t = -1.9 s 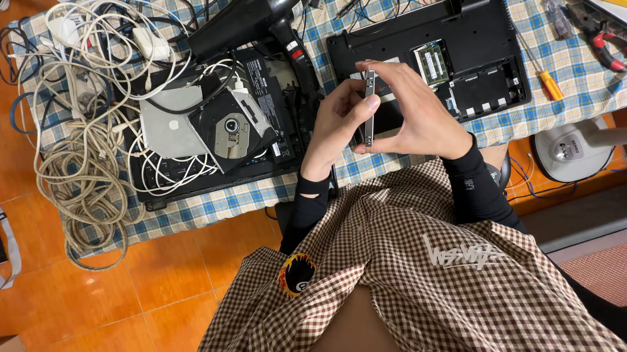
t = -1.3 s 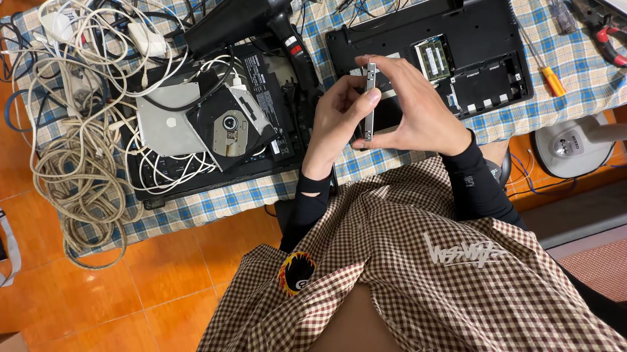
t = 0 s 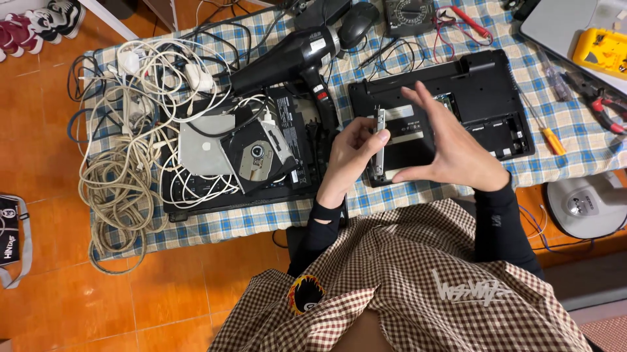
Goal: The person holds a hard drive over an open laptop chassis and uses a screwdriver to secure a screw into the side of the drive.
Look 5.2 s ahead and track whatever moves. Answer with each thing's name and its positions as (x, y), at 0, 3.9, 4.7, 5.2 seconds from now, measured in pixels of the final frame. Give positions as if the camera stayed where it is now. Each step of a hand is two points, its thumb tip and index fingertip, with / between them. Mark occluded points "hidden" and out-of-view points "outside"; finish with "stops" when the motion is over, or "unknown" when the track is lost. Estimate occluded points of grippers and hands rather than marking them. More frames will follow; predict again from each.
silver hard drive in metal caddy: (380, 145) (363, 72) stops
yellow and red screwdriver: (546, 130) outside stops
left hand: (385, 133)/(383, 129) (368, 59)/(361, 60) (368, 59)/(361, 62) (369, 66)/(364, 63)
right hand: (397, 186)/(423, 79) outside outside outside

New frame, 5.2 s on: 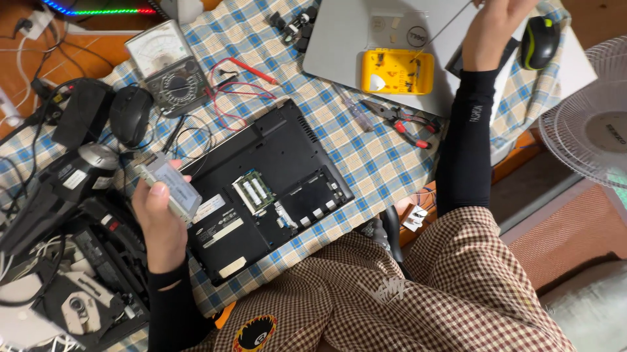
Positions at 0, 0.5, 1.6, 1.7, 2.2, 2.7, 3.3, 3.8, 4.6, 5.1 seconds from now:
silver hard drive in metal caddy: (170, 186) (201, 180) (217, 178) (218, 179) (215, 178) (214, 175) (216, 173) (220, 175) stops
yellow and red screwdriver: (457, 17) (449, 11) outside outside (244, 17) (233, 28) (223, 37) (210, 55) (198, 65) (187, 73)
left hand: (159, 187)/(173, 165) (202, 174)/(199, 159) (212, 175)/(212, 159) (213, 175)/(214, 159) (212, 179)/(214, 160) (212, 177)/(215, 161) (215, 174)/(218, 162) stops
right hand: outside outside outside outside outside outside (241, 11)/outside (228, 27)/outside (204, 43)/outside (187, 52)/(205, 1)

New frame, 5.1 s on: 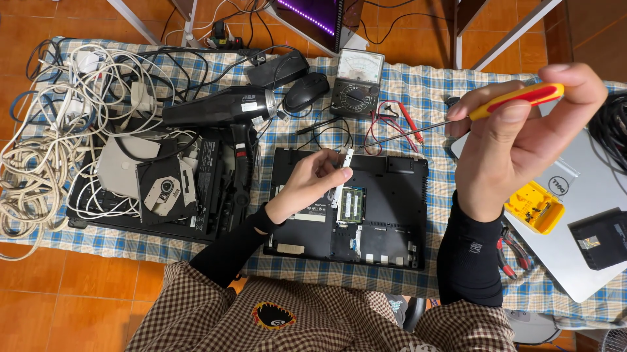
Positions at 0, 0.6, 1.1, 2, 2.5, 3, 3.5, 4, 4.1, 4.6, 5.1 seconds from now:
yellow and red screwdriver: (475, 114) (469, 117) (464, 116) (451, 115) (429, 120) (415, 126) (402, 139) (391, 148) (389, 152) stops
right hand: (509, 109)/(534, 90) (501, 113)/(529, 93) (495, 113)/(522, 94) (475, 107)/(503, 91) (446, 117)/(472, 98) (426, 127)/(456, 103) (395, 144)/(438, 124) (397, 149)/(411, 130) (388, 154)/(408, 136) (385, 151)/(401, 131) (384, 152)/(395, 136)

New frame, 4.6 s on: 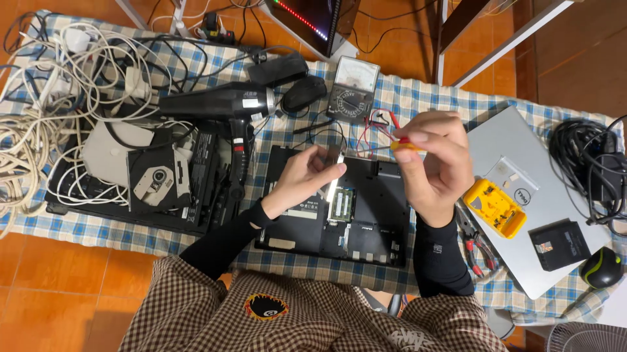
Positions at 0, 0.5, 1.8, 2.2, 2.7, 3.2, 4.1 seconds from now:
right hand: (397, 148)/(415, 131) (396, 149)/(408, 135) (392, 154)/(406, 138) (392, 153)/(409, 137) (388, 155)/(403, 139) (388, 156)/(405, 140) (402, 154)/(410, 135)

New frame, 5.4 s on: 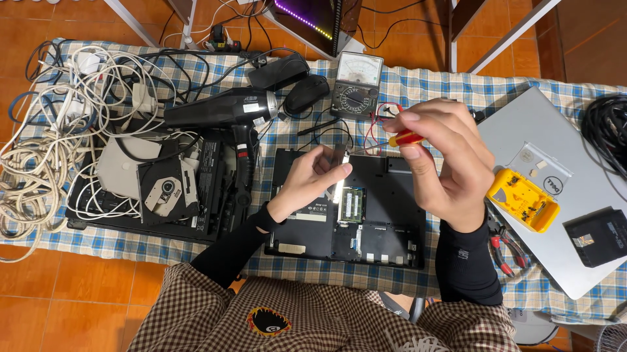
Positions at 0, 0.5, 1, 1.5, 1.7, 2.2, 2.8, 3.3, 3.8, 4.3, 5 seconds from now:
right hand: (400, 141)/(407, 119) (401, 139)/(405, 114) (399, 145)/(402, 118) (394, 143)/(397, 117) (393, 143)/(398, 120) (389, 148)/(398, 121) (390, 146)/(398, 117) (381, 152)/(396, 127) (383, 149)/(394, 128) (380, 154)/(397, 139) (378, 155)/(395, 126)

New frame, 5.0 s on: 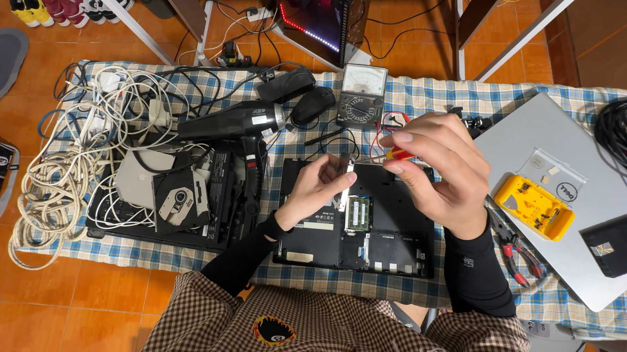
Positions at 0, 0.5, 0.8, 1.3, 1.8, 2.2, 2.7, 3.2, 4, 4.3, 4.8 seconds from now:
silver hard drive in metal caddy: (345, 184) (345, 185) (344, 185) (344, 183) (344, 182) (343, 181) (340, 172) (353, 182) (363, 191) (360, 192) (357, 190)
yellow and red screwdriver: (390, 154) (391, 157) (390, 158) (394, 154) (397, 157) (393, 152) (428, 157) (390, 183) (384, 190) (380, 195) (378, 194)
left hand: (353, 178)/(346, 171) (354, 180)/(348, 171) (353, 180)/(347, 170) (352, 177)/(345, 166) (352, 176)/(345, 164) (351, 173)/(343, 162) (344, 165)/(342, 159) (356, 175)/(356, 167) (352, 233)/(361, 154) (351, 230)/(365, 158) (351, 224)/(358, 157)
right hand: (381, 163)/(397, 135) (382, 162)/(402, 146) (380, 163)/(402, 146) (384, 163)/(406, 133) (381, 165)/(410, 137) (382, 158)/(407, 130) (411, 153)/(437, 134) (352, 218)/(368, 150) (349, 220)/(373, 157) stops

